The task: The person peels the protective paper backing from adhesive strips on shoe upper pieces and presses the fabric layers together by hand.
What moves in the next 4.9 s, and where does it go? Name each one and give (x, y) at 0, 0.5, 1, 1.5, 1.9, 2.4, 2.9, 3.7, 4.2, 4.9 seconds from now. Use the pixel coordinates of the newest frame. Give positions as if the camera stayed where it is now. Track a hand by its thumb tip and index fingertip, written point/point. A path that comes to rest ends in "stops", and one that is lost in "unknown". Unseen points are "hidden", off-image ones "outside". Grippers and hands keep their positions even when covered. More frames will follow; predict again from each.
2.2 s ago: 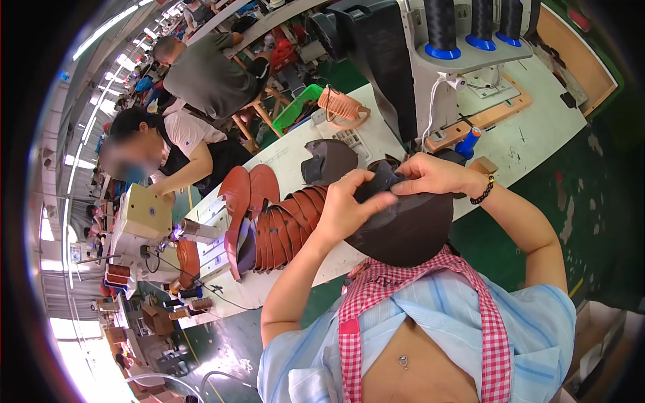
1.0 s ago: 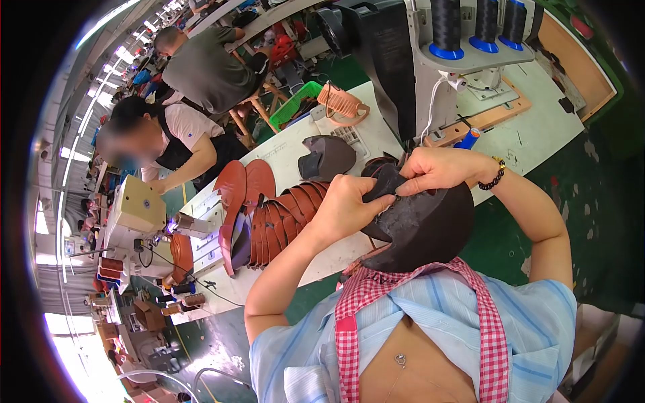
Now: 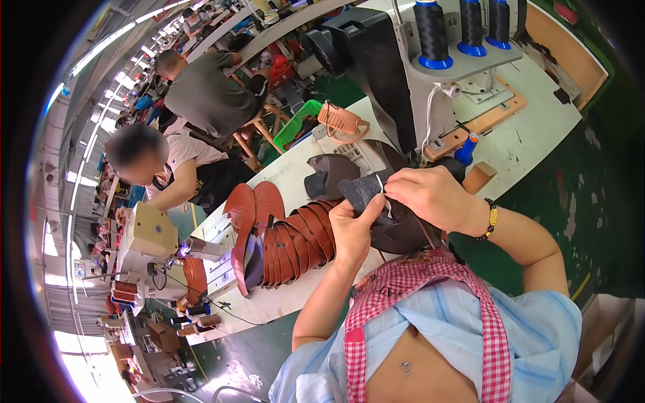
dark leather shoe upper: (401, 224) (403, 227) (406, 226) (422, 240) (426, 240) (426, 252) (416, 235) (427, 246) (425, 253) (432, 255)
small black lining piece: (363, 190) (354, 196) (359, 195) (366, 186) (378, 196) (383, 206) (383, 203) (387, 196) (395, 206) (403, 209)
left hand: (379, 197)/(380, 191) (374, 199)/(371, 189) (378, 199)/(375, 188) (370, 193)/(382, 184) (394, 227)/(394, 200) (404, 240)/(404, 212) (401, 228)/(404, 201) (398, 214)/(402, 207) (408, 229)/(410, 219) (413, 235)/(414, 225)
right hand: (397, 198)/(396, 190) (390, 193)/(384, 185) (394, 188)/(388, 184) (400, 207)/(390, 199) (415, 215)/(413, 206) (409, 217)/(413, 208) (419, 207)/(416, 189) (407, 201)/(428, 205) (415, 216)/(430, 217) (423, 229)/(421, 226)

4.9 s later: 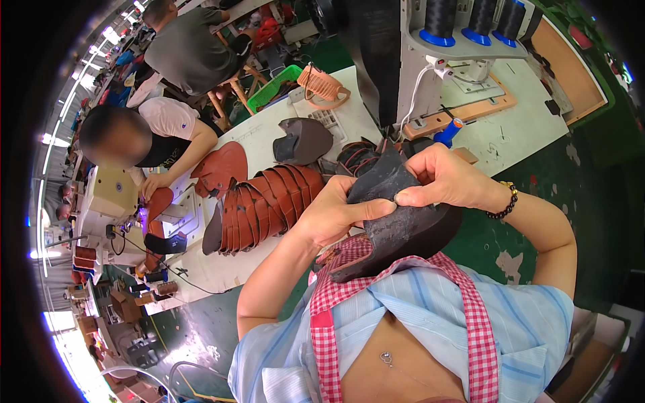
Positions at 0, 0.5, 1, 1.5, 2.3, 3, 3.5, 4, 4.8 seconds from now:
dark leather shoe upper: (408, 232) (404, 229) (415, 218) (412, 219) (399, 203) (390, 196) hidden hidden hidden
small black lining piece: (381, 178) (383, 168) (378, 158) (373, 160) (386, 216) (382, 207) hidden hidden hidden
left hand: (389, 208)/(390, 197) (392, 198)/(393, 187) (384, 180)/(384, 180) (378, 183)/(377, 170) (375, 187)/(373, 204) (366, 192)/(369, 191) (270, 141)/(267, 133) (370, 187)/(369, 171) (375, 177)/(366, 166)
right hand: (402, 202)/(399, 199) (404, 199)/(401, 185) (402, 189)/(393, 177) (396, 183)/(389, 181) (389, 188)/(392, 189) (380, 182)/(379, 177) (382, 169)/(378, 153) (383, 163)/(386, 158) (385, 178)/(376, 161)

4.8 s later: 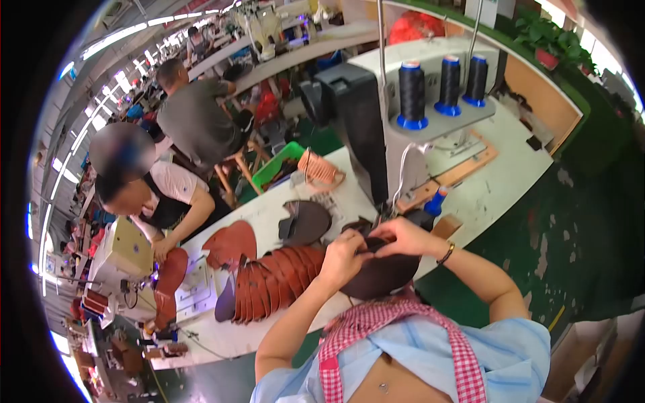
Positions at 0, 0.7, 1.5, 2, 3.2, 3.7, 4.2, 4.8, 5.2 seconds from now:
dark leather shoe upper: (383, 272) (397, 279) (379, 286) (383, 294) (374, 269) (379, 279) (377, 279) (373, 275) (379, 272)
small black lining piece: (374, 244) (366, 258) (362, 263) (363, 273) (342, 240) (347, 256) (340, 252) stops
left hand: (369, 254)/(361, 246) (372, 264)/(368, 260) (370, 268)/(374, 263) (374, 280)/(376, 270) (353, 248)/(358, 244) (367, 265)/(367, 262) (353, 260)/(356, 253) (352, 256)/(355, 250) (357, 262)/(358, 252)
right hand: (378, 255)/(369, 241) (384, 263)/(389, 264) (384, 273)/(385, 263) (387, 287)/(388, 270) (373, 252)/(371, 242) (388, 264)/(387, 257) (372, 257)/(372, 250) stops

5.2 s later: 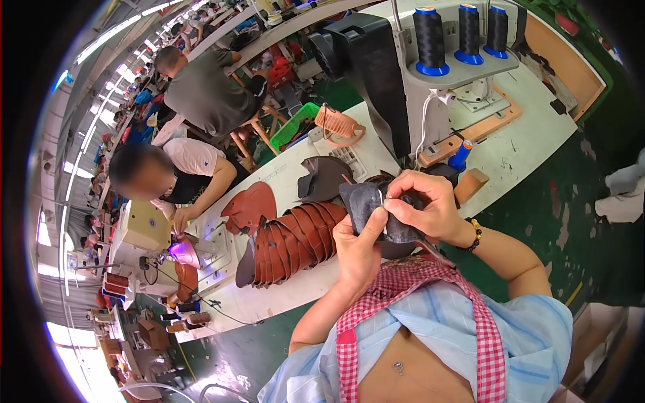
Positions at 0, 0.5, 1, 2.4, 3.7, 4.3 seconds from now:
dark leather shoe upper: (403, 224) (401, 226) (403, 232) (386, 234) hidden hidden
small black lining piece: (362, 201) (353, 205) (353, 216) (377, 203) hidden hidden
small black lining piece: hidden hidden hidden hidden (310, 180) (391, 196)
left hand: (379, 213)/(380, 202) (370, 214)/(372, 205) (379, 224)/(378, 217) (345, 193)/(348, 173) (343, 185)/(340, 170) (385, 218)/(390, 205)
right hand: (390, 206)/(392, 198) (391, 213)/(389, 201) (392, 219)/(393, 212) (399, 184)/(396, 176) (401, 207)/(402, 195) (406, 220)/(386, 190)

